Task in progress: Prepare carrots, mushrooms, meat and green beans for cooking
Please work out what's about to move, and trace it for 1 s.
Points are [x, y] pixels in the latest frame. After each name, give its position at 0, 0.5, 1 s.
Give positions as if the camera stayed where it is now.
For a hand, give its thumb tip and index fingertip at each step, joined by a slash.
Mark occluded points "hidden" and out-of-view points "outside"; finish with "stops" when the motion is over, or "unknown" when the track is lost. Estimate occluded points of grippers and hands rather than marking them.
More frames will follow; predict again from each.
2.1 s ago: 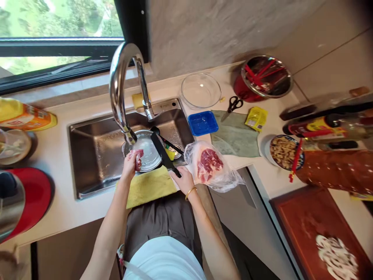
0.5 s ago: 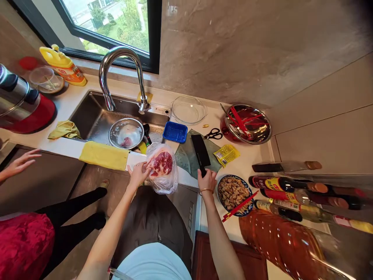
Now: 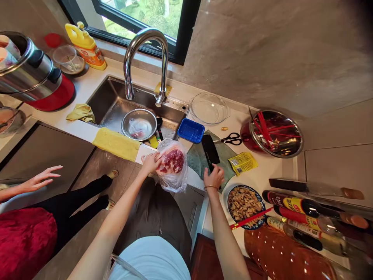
left hand: [161, 159]/[160, 154] [152, 160]/[152, 156] [163, 159]/[159, 157]
right hand: [205, 169]/[210, 165] [182, 173]/[186, 169] [178, 168]/[177, 166]

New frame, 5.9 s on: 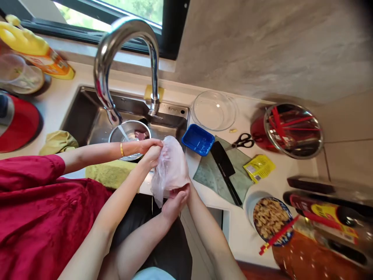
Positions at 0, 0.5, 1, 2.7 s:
large slab of pork: [174, 166] [146, 148] [123, 133] [131, 142]
clear plastic bag: [168, 171] [145, 158] [127, 147] [188, 166]

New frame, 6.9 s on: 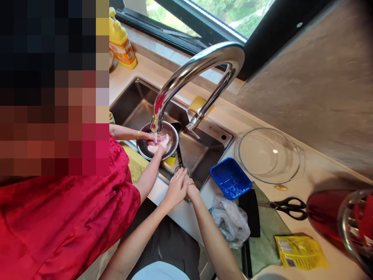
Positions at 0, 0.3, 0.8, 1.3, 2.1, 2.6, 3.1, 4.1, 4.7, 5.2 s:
black cleaver: [251, 219] [251, 219] [251, 219] [251, 219] [251, 219] [251, 219] [251, 219] [251, 219] [243, 221] [251, 211]
clear plastic bag: [230, 221] [230, 221] [230, 221] [230, 221] [230, 221] [230, 221] [230, 221] [230, 227] [235, 243] [232, 234]
left hand: [186, 181]/[187, 169] [173, 182]/[179, 176] [174, 173]/[175, 172] [168, 188]/[175, 181] [166, 195]/[172, 189] [165, 203]/[170, 199] [166, 195]/[172, 191] [172, 202]/[174, 197] [212, 253]/[226, 243] [220, 239]/[224, 235]
right hand: [177, 176]/[174, 173] [173, 190]/[174, 187] [179, 188]/[178, 183] [149, 195]/[146, 187] [176, 164]/[174, 161] unknown

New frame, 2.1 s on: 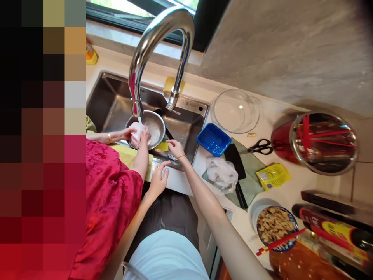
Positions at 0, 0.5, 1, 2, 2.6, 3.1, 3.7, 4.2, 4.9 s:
black cleaver: [236, 166] [236, 166] [236, 166] [236, 166] [233, 171] [237, 161] [243, 162] [243, 162] hidden
clear plastic bag: [221, 174] [221, 174] [221, 174] [224, 176] [230, 185] [227, 182] [206, 170] [209, 169] [56, 261]
left hand: [167, 169]/[170, 163] [168, 177]/[172, 173] [167, 170]/[171, 165] [174, 175]/[175, 171] [216, 201]/[224, 188] [220, 190]/[222, 186] [212, 179]/[204, 167] [206, 185]/[208, 182] outside/[72, 275]

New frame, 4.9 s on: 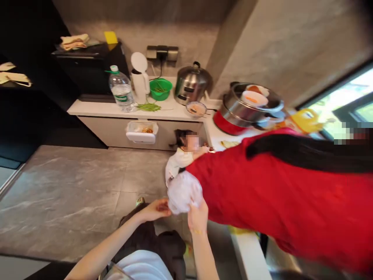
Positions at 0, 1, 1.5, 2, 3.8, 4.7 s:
clear plastic bag: [184, 192] [155, 132] [148, 119] [144, 119] hidden [149, 118]
left hand: [171, 214]/[174, 207] [124, 128]/[125, 133] [120, 120]/[121, 125] [122, 117]/[124, 120] [141, 123]/[142, 125] [143, 122]/[144, 124]

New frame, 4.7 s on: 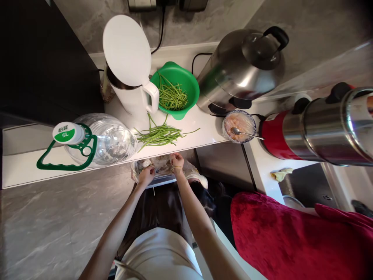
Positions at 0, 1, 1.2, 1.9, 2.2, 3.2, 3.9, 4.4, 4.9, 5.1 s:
single green bean: hidden hidden hidden [180, 138] [176, 142] [156, 174] [159, 175] [163, 180] [189, 162] [184, 167]
left hand: [154, 171]/[155, 169] [147, 168]/[149, 165] [145, 159]/[146, 153] [140, 159]/[142, 152] [159, 168]/[163, 163] [155, 171]/[156, 176] [159, 175]/[157, 178] [159, 171]/[157, 177] [147, 170]/[148, 172] [150, 170]/[150, 171]
right hand: [172, 153]/[171, 155] [151, 176]/[151, 167] [153, 172]/[152, 167] [176, 138]/[177, 141] [174, 134]/[177, 137] [159, 176]/[155, 173] [161, 178]/[158, 176] [167, 170]/[166, 167] [203, 158]/[200, 153] [185, 165]/[187, 161]

